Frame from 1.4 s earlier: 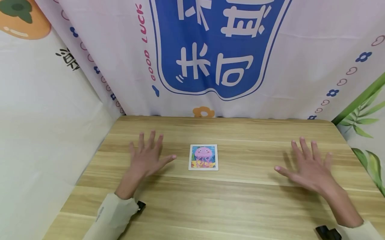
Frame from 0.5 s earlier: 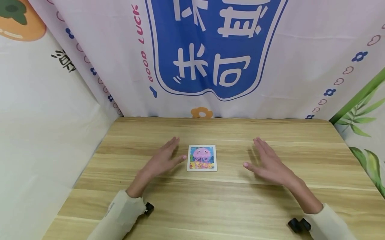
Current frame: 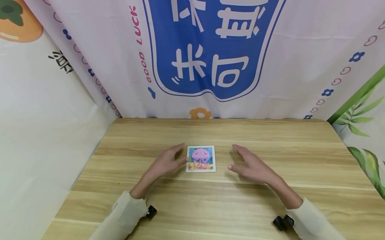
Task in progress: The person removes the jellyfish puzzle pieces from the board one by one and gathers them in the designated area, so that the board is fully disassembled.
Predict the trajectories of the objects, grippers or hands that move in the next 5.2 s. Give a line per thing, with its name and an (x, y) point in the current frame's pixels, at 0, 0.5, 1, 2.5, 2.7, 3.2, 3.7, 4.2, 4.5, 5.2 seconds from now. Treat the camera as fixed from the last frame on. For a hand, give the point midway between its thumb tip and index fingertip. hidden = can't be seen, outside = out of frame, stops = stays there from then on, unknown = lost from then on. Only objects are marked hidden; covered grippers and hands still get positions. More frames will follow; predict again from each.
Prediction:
white jellyfish puzzle board: (201, 159) (201, 159) (209, 160) (216, 160) stops
light blue corner puzzle piece: (194, 151) (194, 151) (202, 152) (208, 153) stops
pink jellyfish face puzzle piece: (201, 152) (201, 152) (209, 153) (216, 154) stops
blue and pink corner puzzle piece: (209, 152) (209, 152) (217, 153) (224, 154) (224, 154) hidden hidden hidden hidden hidden
left hand: (181, 150) (183, 152) (193, 153) (200, 155) (199, 157) (200, 162) stops
right hand: (226, 154) (214, 155) (217, 157) (224, 154) (220, 154) (210, 151) (206, 151) stops

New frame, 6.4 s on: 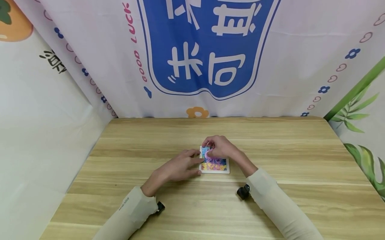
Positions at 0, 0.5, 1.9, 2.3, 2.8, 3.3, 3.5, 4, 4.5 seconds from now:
light blue corner puzzle piece: (206, 151) (205, 151) (207, 150) (211, 150) (217, 149) (221, 150) (224, 151) (232, 150) (238, 149)
right hand: (200, 152) (200, 149) (202, 146) (206, 145) (212, 144) (217, 145) (219, 146) (227, 146) (232, 145)

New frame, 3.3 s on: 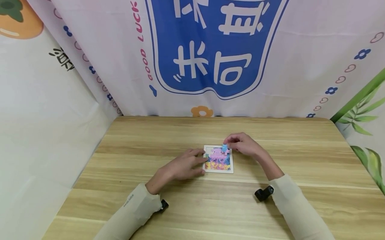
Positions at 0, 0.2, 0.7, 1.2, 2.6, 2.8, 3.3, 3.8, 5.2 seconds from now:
light blue corner puzzle piece: (225, 149) (228, 150) (236, 150) (242, 149) stops
right hand: (221, 144) (223, 146) (231, 145) (236, 145) (236, 141) (235, 141) (223, 143) (213, 147) (213, 151)

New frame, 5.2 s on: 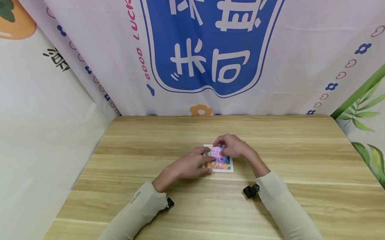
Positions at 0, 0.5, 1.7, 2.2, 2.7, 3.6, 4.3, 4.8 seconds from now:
pink jellyfish face puzzle piece: (217, 151) (216, 151) (228, 147) (239, 145) (248, 146) (254, 145) stops
right hand: (212, 150) (211, 147) (222, 143) (233, 142) (243, 142) (249, 142) (247, 142) (245, 141)

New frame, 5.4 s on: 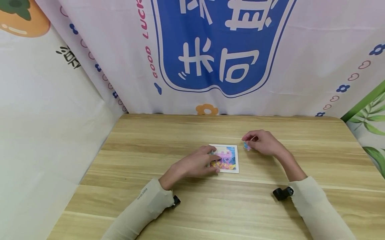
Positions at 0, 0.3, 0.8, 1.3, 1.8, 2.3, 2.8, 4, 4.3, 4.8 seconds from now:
blue and pink corner puzzle piece: (232, 151) (232, 151) (232, 151) (232, 151) (232, 151) (231, 152) (230, 151) (243, 149) (248, 149) (258, 148)
right hand: (239, 142) (234, 144) (227, 148) (227, 150) (226, 152) (225, 153) (226, 149) (237, 145) (242, 145) (252, 144)

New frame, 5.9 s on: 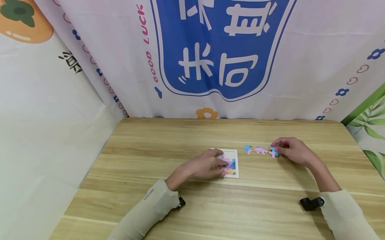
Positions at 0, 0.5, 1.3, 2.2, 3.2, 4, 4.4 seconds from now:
right hand: (268, 148) (266, 147) (266, 150) (239, 152) (219, 158) (210, 161) (208, 160)

